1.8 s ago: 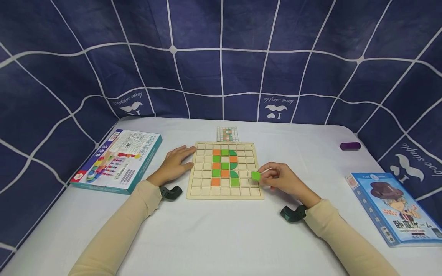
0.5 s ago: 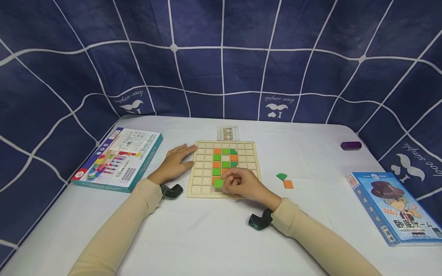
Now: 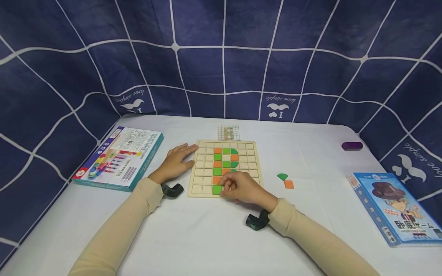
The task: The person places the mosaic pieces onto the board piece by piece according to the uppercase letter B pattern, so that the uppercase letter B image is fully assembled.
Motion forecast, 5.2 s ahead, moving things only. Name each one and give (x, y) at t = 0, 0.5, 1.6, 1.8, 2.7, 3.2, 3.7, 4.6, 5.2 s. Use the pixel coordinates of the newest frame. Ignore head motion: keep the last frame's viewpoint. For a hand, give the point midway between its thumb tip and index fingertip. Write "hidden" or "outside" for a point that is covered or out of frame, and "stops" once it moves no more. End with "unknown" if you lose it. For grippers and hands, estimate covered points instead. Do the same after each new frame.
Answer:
orange square tile: (289, 184) (289, 184) (289, 184) (289, 184) (289, 184) (289, 184) (289, 184) (283, 180) (263, 182)
right hand: (218, 194) (217, 194) (245, 183) (257, 179) (291, 175) (290, 182) (292, 187) (286, 184) (266, 186)

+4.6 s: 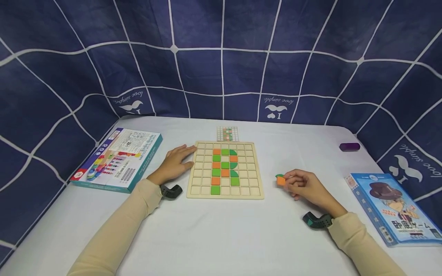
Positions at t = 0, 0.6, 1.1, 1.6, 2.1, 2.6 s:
orange square tile: (281, 181) (262, 182) (243, 182) (228, 183) (226, 189) (225, 190)
right hand: (285, 185) (264, 186) (244, 186) (229, 187) (226, 193) (226, 193)

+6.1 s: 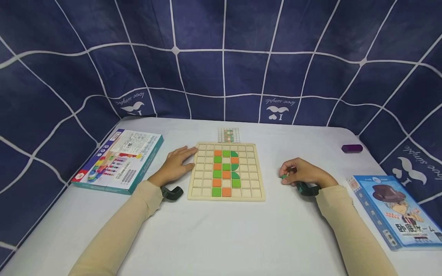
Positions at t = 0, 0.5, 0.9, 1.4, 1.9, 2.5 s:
dark green quarter-circle tile: (285, 176) (276, 176) (264, 176) (251, 178) (241, 188) hidden
right hand: (281, 183) (276, 177) (266, 176) (253, 180) (243, 189) unknown

